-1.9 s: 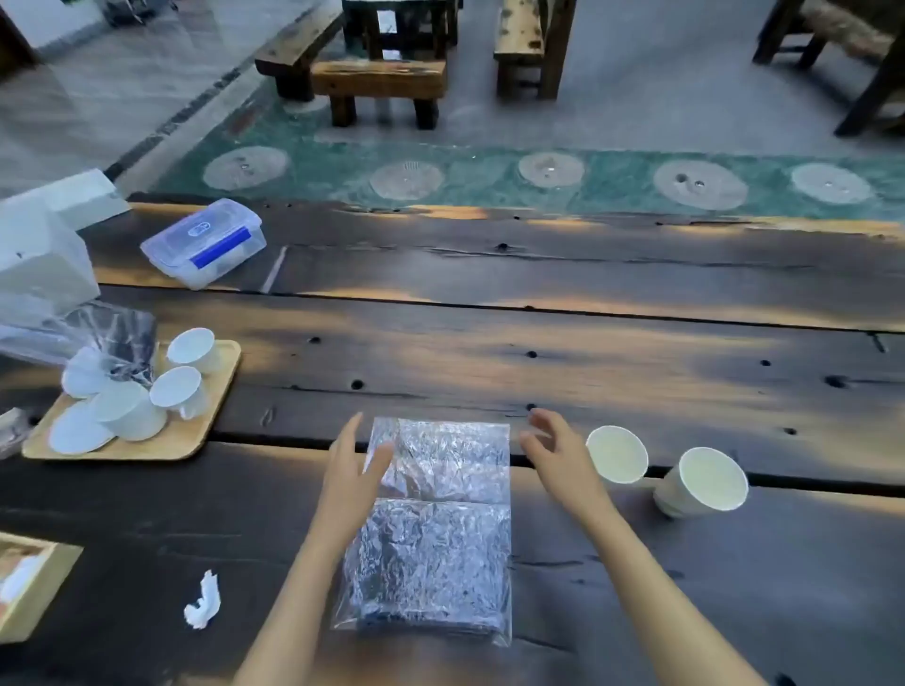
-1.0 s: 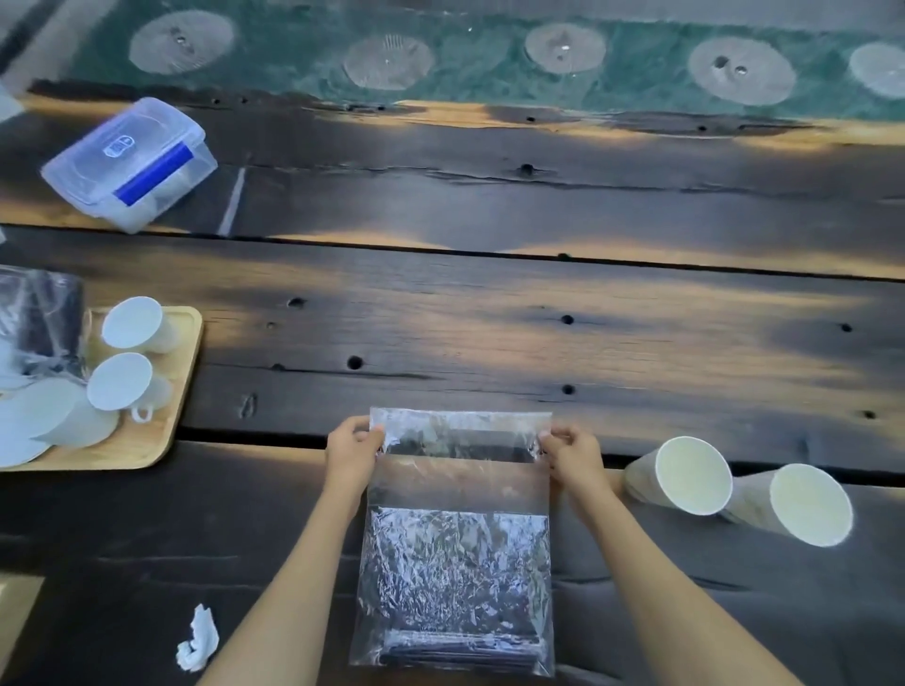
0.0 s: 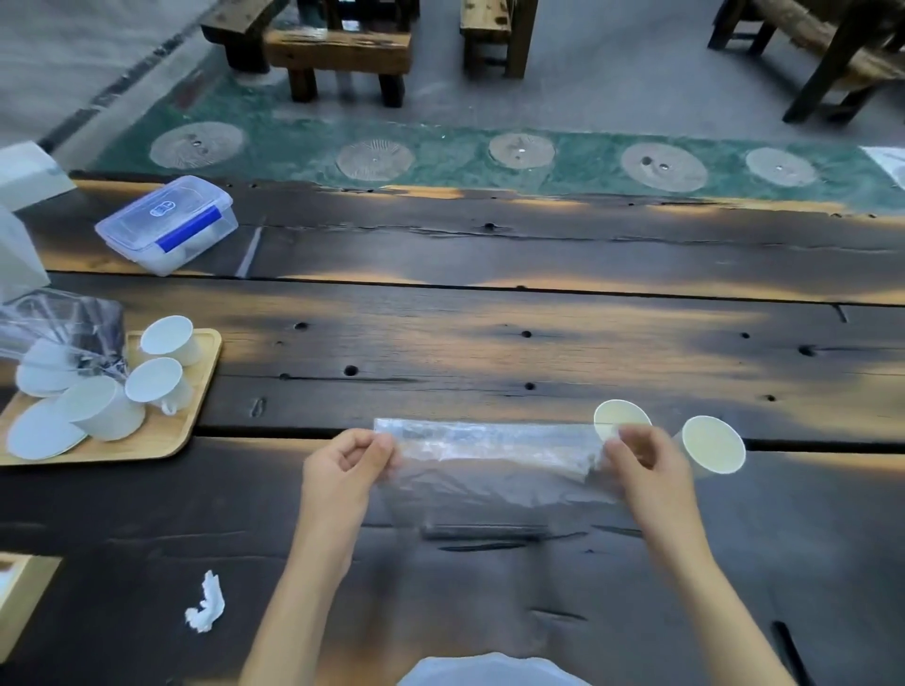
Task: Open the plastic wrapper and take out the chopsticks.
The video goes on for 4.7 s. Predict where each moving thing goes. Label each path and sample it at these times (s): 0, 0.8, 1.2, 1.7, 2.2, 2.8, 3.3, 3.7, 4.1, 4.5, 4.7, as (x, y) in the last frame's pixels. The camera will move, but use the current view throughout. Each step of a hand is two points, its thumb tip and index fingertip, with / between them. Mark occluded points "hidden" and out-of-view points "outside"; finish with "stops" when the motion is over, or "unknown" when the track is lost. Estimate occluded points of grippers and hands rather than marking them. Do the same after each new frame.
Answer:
clear plastic wrapper: (488, 478) (556, 518) (562, 526) (553, 540) (527, 514) (513, 501) (505, 509) (498, 525) (494, 512) (513, 398) (553, 371)
bundle of black chopsticks: (484, 533) hidden hidden hidden hidden hidden hidden (577, 571) (573, 573) (525, 537) (498, 499)
left hand: (387, 437)/(395, 448) (457, 476)/(465, 468) (458, 481)/(467, 474) (447, 485)/(464, 482) (438, 444)/(441, 443) (397, 439)/(398, 448) (472, 446)/(468, 451) (512, 422)/(511, 431) (513, 394)/(518, 404) (409, 422)/(382, 404) (457, 453)/(471, 459)
right hand: (611, 444)/(608, 444) (462, 472)/(469, 465) (461, 480)/(468, 472) (491, 437)/(488, 448) (595, 456)/(585, 459) (603, 490)/(611, 489) (594, 494)/(590, 486) (587, 483)/(584, 483) (580, 475)/(583, 486) (600, 426)/(615, 434) (615, 423)/(628, 432)

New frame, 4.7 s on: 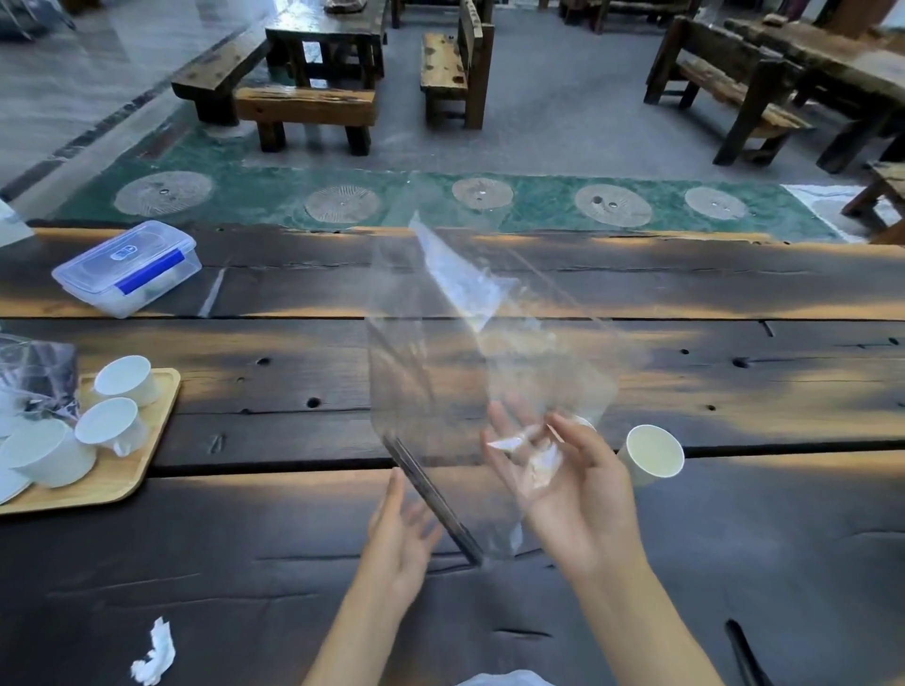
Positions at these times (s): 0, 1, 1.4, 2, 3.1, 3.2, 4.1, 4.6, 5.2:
clear plastic wrapper: (481, 379) (451, 448) (456, 453) (472, 471) (539, 568) (539, 569) (541, 573) (496, 542) (384, 509)
bundle of black chopsticks: (431, 498) (317, 482) (313, 480) (329, 495) (408, 501) (410, 501) (473, 532) (501, 491) (530, 446)
bundle of clear-wrapped chopsticks: hidden (333, 486) (328, 481) (343, 498) (420, 505) (422, 506) (477, 538) (505, 493) (531, 447)
left hand: (409, 470)/(426, 477) (339, 483)/(342, 470) (336, 480)/(336, 464) (346, 479)/(359, 477) (410, 467)/(440, 471) (414, 470)/(443, 475) (460, 466)/(455, 454) (386, 473)/(398, 486) (313, 557)/(311, 552)
right hand: (533, 421)/(544, 427) (624, 416)/(593, 385) (577, 421)/(578, 429) (591, 436)/(604, 449) (446, 479)/(432, 461) (435, 477)/(428, 464) (440, 476)/(433, 494) (483, 464)/(488, 472) (538, 416)/(537, 418)

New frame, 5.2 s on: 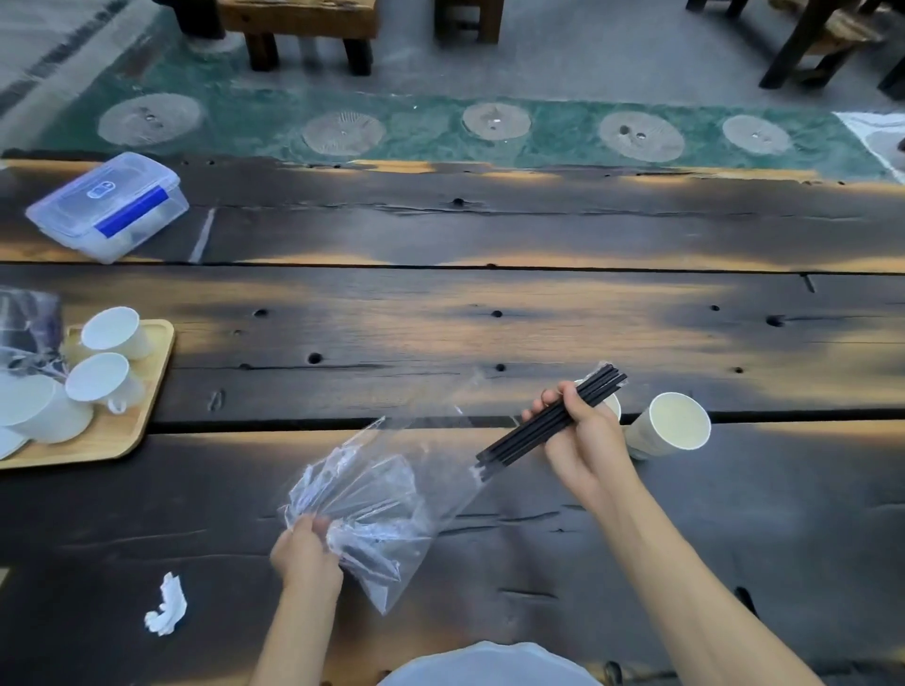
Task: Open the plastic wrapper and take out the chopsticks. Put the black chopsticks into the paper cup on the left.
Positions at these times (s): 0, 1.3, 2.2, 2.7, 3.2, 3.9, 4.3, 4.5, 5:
clear plastic wrapper: (389, 488) (324, 436) stops
bundle of black chopsticks: (549, 421) (464, 492) (458, 485) (469, 483) (437, 480) (459, 470) (460, 487) (464, 490) (469, 498)
bundle of clear-wrapped chopsticks: (552, 426) (496, 503) stops
left hand: (318, 520)/(315, 517) (422, 569)/(435, 575) (424, 476)/(425, 478) (452, 483)/(444, 489) (436, 470)/(436, 482) (461, 481)/(458, 487) (456, 478)/(466, 485) (467, 470)/(482, 481) (474, 478)/(484, 492)
right hand: (558, 387)/(558, 391) (511, 469)/(496, 463) (496, 481)/(490, 485) (487, 479)/(496, 484) (493, 485)/(498, 491) (495, 483)/(500, 483) (479, 484)/(485, 484) (471, 480)/(478, 483) (476, 494)/(488, 490)

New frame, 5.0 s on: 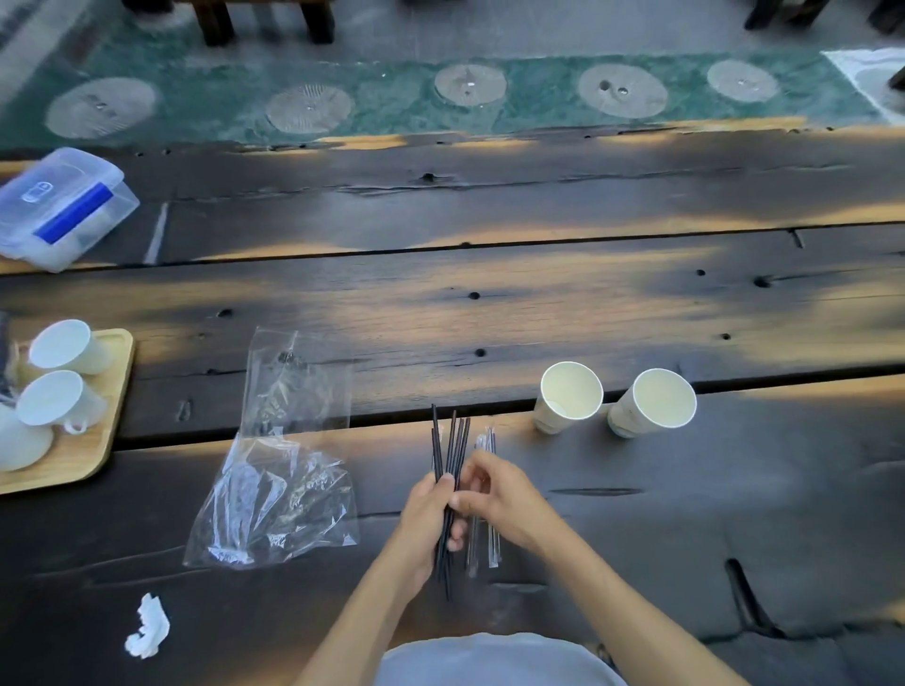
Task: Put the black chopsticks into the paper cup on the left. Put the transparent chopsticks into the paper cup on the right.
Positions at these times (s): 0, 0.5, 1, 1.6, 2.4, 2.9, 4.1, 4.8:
bundle of black chopsticks: (450, 495) (499, 490) (566, 433) (597, 380) (585, 390) stops
bundle of clear-wrapped chopsticks: (485, 502) (485, 502) (485, 502) (485, 502) (485, 502) (459, 495) (764, 442) (769, 319)
white paper cup: (655, 403) (655, 403) (655, 403) (655, 403) (655, 403) (655, 403) (655, 403) (635, 343)
left hand: (452, 476)/(463, 489) (502, 493)/(511, 528) (487, 473)/(503, 495) (415, 472)/(433, 480) (439, 484)/(444, 474) (463, 485)/(471, 487) (540, 521)/(530, 449) (536, 522)/(529, 448)
right hand: (454, 494)/(466, 488) (506, 453)/(503, 446) (579, 412)/(580, 409) (607, 364)/(604, 355) (502, 480)/(492, 475) (466, 482)/(460, 476) (755, 431)/(768, 429) (753, 309)/(765, 310)

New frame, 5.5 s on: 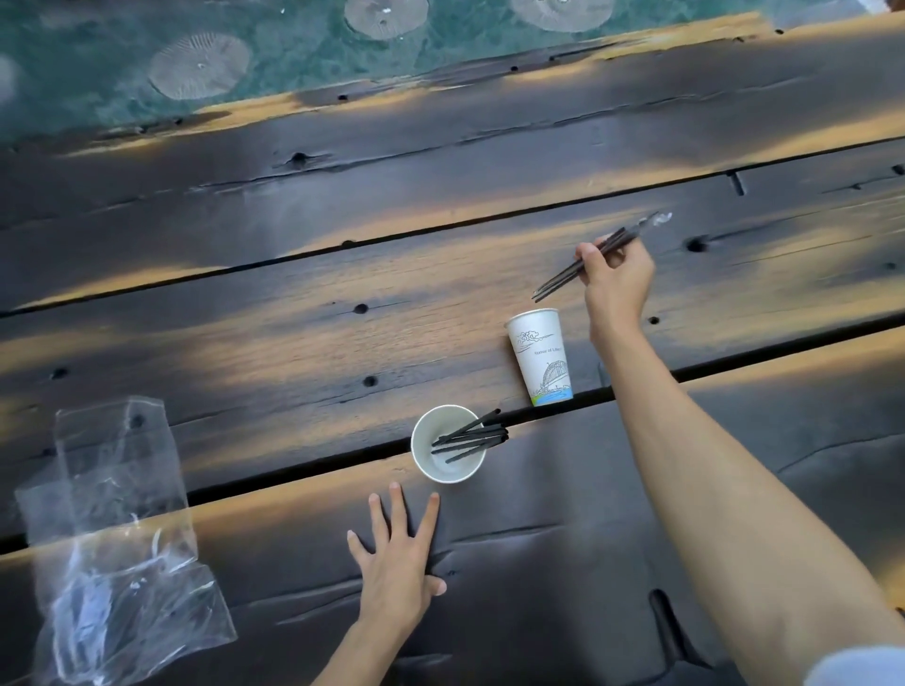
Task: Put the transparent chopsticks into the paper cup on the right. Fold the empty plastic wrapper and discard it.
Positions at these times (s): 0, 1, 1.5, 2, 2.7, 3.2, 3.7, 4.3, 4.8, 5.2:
clear plastic wrapper: (116, 552) (116, 552) (116, 552) (116, 552) (116, 552) (116, 552) (140, 525) (207, 520) (258, 540) (253, 526)
bundle of clear-wrapped chopsticks: (601, 253) (574, 333) (593, 429) (606, 432) (582, 447) stops
white paper cup: (540, 356) (532, 413) (563, 429) (554, 440) stops
left hand: (435, 581)/(430, 492) (433, 583)/(432, 501) (437, 576)/(424, 498) (438, 578)/(424, 498) (420, 583)/(403, 522) outside (100, 660)/(108, 648) (117, 658)/(128, 664) (191, 674)/outside (167, 471)/(180, 474)
right hand: (585, 250)/(593, 246) (563, 349)/(563, 354) (569, 437)/(564, 437) (593, 430)/(594, 424) (712, 439)/(705, 410) (362, 583)/(352, 583) (217, 613)/(221, 602) (316, 570)/(312, 592) (362, 575)/(364, 582) (287, 606)/(291, 603)

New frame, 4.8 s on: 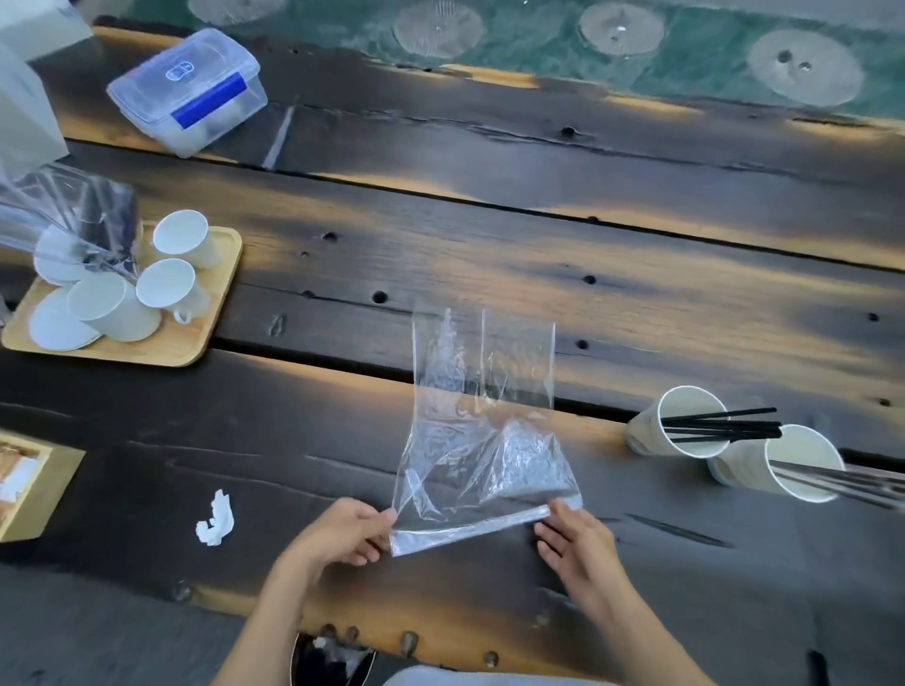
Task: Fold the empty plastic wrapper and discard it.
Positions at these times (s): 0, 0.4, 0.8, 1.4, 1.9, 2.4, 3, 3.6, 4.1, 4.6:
clear plastic wrapper: (481, 431) (472, 420) (495, 430) (497, 428) (500, 406) (509, 399) (495, 425) (489, 440) stops
left hand: (392, 513)/(385, 542) (421, 344)/(417, 353) (407, 338)/(410, 348) (422, 326)/(422, 339) (416, 351)/(415, 364) (425, 391)/(424, 400) (429, 444)/(423, 466) (402, 465)/(383, 481) (398, 505)/(390, 492) (407, 362)/(399, 351)
right hand: (551, 502)/(550, 508) (484, 497)/(483, 496) (518, 506)/(514, 512) (524, 498)/(521, 505) (532, 497)/(536, 507) (511, 502)/(516, 504) (470, 534)/(469, 561) (462, 414)/(469, 377) (594, 498)/(583, 487) (586, 380)/(587, 366)

